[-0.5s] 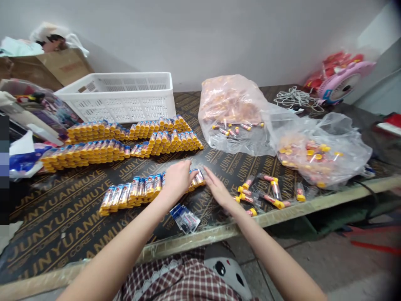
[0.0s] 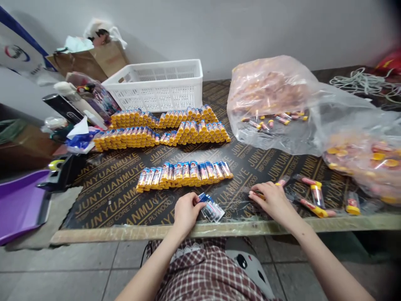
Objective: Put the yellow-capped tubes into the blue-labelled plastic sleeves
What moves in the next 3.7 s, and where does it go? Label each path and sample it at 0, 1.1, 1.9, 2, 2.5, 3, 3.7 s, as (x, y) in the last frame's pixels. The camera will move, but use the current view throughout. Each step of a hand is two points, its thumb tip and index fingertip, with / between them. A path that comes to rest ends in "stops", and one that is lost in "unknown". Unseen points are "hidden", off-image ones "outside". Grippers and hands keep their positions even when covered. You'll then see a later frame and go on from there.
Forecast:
yellow-capped tube: (257, 195) (223, 202) (212, 212) (214, 215) (220, 220) (224, 172) (226, 170)
blue-labelled plastic sleeve: (207, 205) (201, 197) (208, 202) (212, 207) (218, 212) (223, 169) (225, 167)
left hand: (203, 203)/(199, 205) (198, 191)/(195, 192) (212, 202)/(211, 199) (217, 208)/(216, 205) (225, 217)/(224, 211) (205, 202)/(203, 197) (201, 202)/(200, 205)
right hand: (250, 194)/(251, 194) (233, 214)/(230, 204) (225, 220)/(219, 201) (225, 222)/(222, 195) (228, 232)/(219, 195) (228, 184)/(223, 157) (273, 187)/(272, 187)

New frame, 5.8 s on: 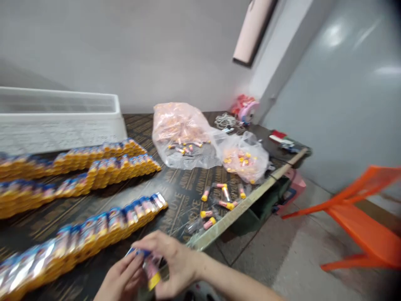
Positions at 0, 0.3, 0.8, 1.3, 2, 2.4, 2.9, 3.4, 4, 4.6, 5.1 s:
yellow-capped tube: (151, 272) (140, 276) (140, 271) (139, 206) hidden hidden hidden hidden hidden hidden hidden
yellow-capped tube: (206, 194) (206, 194) (206, 194) (206, 194) (205, 196) (168, 223) (157, 238) (141, 259) (150, 268) (154, 240) (158, 200)
blue-labelled plastic sleeve: (145, 260) (146, 261) (145, 258) (147, 200) hidden hidden hidden hidden hidden hidden hidden
blue-labelled plastic sleeve: hidden hidden hidden hidden (141, 252) (132, 250) (128, 248) (127, 254) (147, 259) (151, 234) (156, 197)
left hand: (147, 253)/(149, 249) (147, 253)/(153, 252) (146, 253)/(151, 253) (136, 255)/(133, 254) (129, 257)/(132, 256) (130, 250)/(119, 252) (117, 243)/(119, 250) (127, 244)/(127, 244) (152, 257)/(154, 251) (145, 250)/(145, 246) (133, 253)/(134, 259)
right hand: (154, 297)/(134, 248) (162, 277)/(141, 241) (162, 276)/(143, 238) (150, 212)/(136, 189) (209, 196)/(203, 198) (174, 226)/(170, 220) (168, 247)/(162, 238) (159, 259)/(145, 256) (165, 274)/(144, 240) (164, 247)/(150, 217) (161, 205)/(150, 183)

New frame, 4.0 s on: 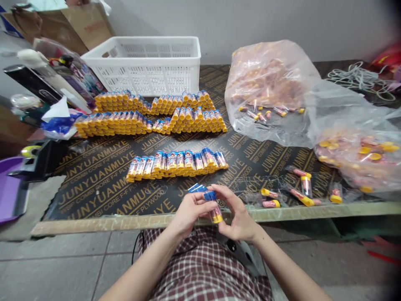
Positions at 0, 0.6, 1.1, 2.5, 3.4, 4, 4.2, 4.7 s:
yellow-capped tube: (214, 210) (220, 191) (224, 159) hidden hidden hidden hidden hidden
yellow-capped tube: (300, 172) (300, 172) (300, 172) (227, 188) (210, 196) (213, 208) (214, 212) (215, 212)
blue-labelled plastic sleeve: (212, 202) (218, 185) (222, 156) hidden hidden hidden hidden hidden
blue-labelled plastic sleeve: hidden hidden (201, 194) (202, 193) (199, 191) (210, 199) (212, 203) (212, 204)
left hand: (219, 204)/(217, 199) (210, 195)/(207, 191) (196, 191)/(196, 195) (197, 190)/(191, 191) (191, 180)/(190, 184) (214, 198)/(214, 196) (217, 201)/(215, 199) (219, 203)/(216, 199)
right hand: (223, 220)/(213, 187) (227, 201)/(222, 171) (225, 165)/(220, 139) (233, 194)/(230, 186) (223, 208)/(216, 197) (220, 217)/(218, 185) (221, 221)/(213, 189) (221, 224)/(214, 189)

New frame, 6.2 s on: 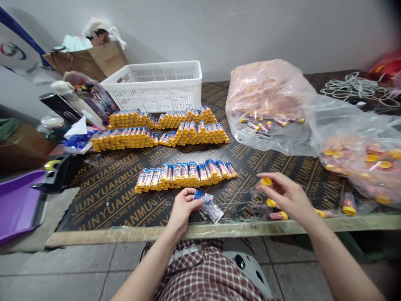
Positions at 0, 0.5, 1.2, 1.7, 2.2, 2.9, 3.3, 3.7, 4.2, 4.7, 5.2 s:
yellow-capped tube: (268, 182) (223, 200) (214, 211) (220, 220) (217, 196) hidden hidden hidden hidden hidden hidden
yellow-capped tube: (274, 204) (274, 204) (274, 204) (274, 204) (274, 204) (274, 203) (261, 190) (229, 194) (218, 205) (210, 212) (217, 220)
blue-labelled plastic sleeve: (204, 198) (201, 196) (209, 202) (218, 212) (216, 191) hidden hidden hidden hidden hidden hidden
blue-labelled plastic sleeve: hidden hidden hidden hidden hidden (207, 205) (201, 198) (200, 195) (201, 199) (201, 199) (215, 212)
left hand: (206, 200)/(197, 194) (197, 189)/(196, 194) (214, 204)/(211, 198) (224, 214)/(223, 214) (213, 201)/(212, 201) (200, 205)/(199, 208) (200, 196)/(193, 200) (197, 192)/(195, 194) (192, 190)/(193, 196) (205, 199)/(203, 194) (219, 213)/(218, 217)
right hand: (263, 186)/(258, 178) (234, 213)/(230, 204) (225, 220)/(221, 198) (228, 231)/(219, 198) (224, 207)/(217, 179) (272, 198)/(262, 189) (260, 192)/(253, 183) (234, 197)/(236, 192) (228, 216)/(226, 208) (223, 222)/(214, 210) (224, 231)/(215, 197)

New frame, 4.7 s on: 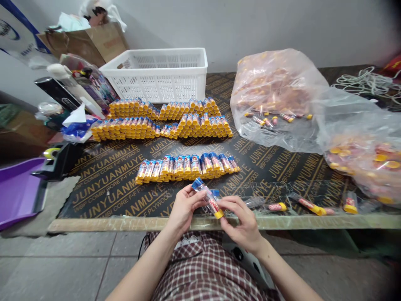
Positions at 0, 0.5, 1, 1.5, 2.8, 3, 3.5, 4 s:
yellow-capped tube: (213, 205) (219, 214) (217, 211) (153, 168) hidden hidden hidden hidden
yellow-capped tube: (277, 207) (277, 207) (277, 207) (277, 205) (234, 196) (229, 195) (223, 198) (211, 207)
blue-labelled plastic sleeve: (204, 192) (217, 205) (214, 203) (156, 163) hidden hidden hidden hidden
blue-labelled plastic sleeve: hidden hidden hidden hidden (207, 198) (204, 192) stops
left hand: (208, 192)/(205, 187) (222, 207)/(220, 210) (222, 206)/(220, 210) (159, 160)/(154, 164) (205, 195)/(201, 198) (204, 192)/(195, 189) (197, 184)/(196, 189) (206, 189)/(204, 188)
right hand: (225, 215)/(217, 204) (226, 224)/(218, 190) (220, 221)/(218, 188) (278, 207)/(278, 202) (238, 200)/(236, 194) (237, 203)/(235, 195) (233, 211)/(230, 202) (220, 218)/(215, 210)

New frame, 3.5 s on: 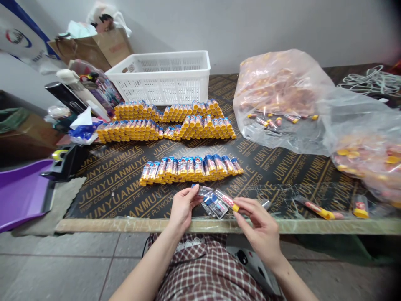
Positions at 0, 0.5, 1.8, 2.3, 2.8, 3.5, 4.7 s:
yellow-capped tube: (227, 201) (215, 210) (173, 186) (152, 171) hidden hidden hidden
yellow-capped tube: (319, 210) (319, 210) hidden (312, 207) (257, 207) (248, 202) (222, 209)
blue-labelled plastic sleeve: (204, 192) (205, 195) (176, 180) (150, 168) hidden hidden hidden
left hand: (201, 186)/(199, 191) (209, 191)/(207, 190) (184, 186)/(179, 185) (158, 165)/(152, 166) (209, 200)/(204, 204) (210, 195)/(201, 194) (215, 196)/(210, 189)
right hand: (237, 214)/(234, 204) (224, 221)/(218, 212) (261, 199)/(277, 173) (308, 195)/(312, 198) (256, 207)/(255, 204) (248, 207)/(248, 200) (232, 222)/(224, 204)

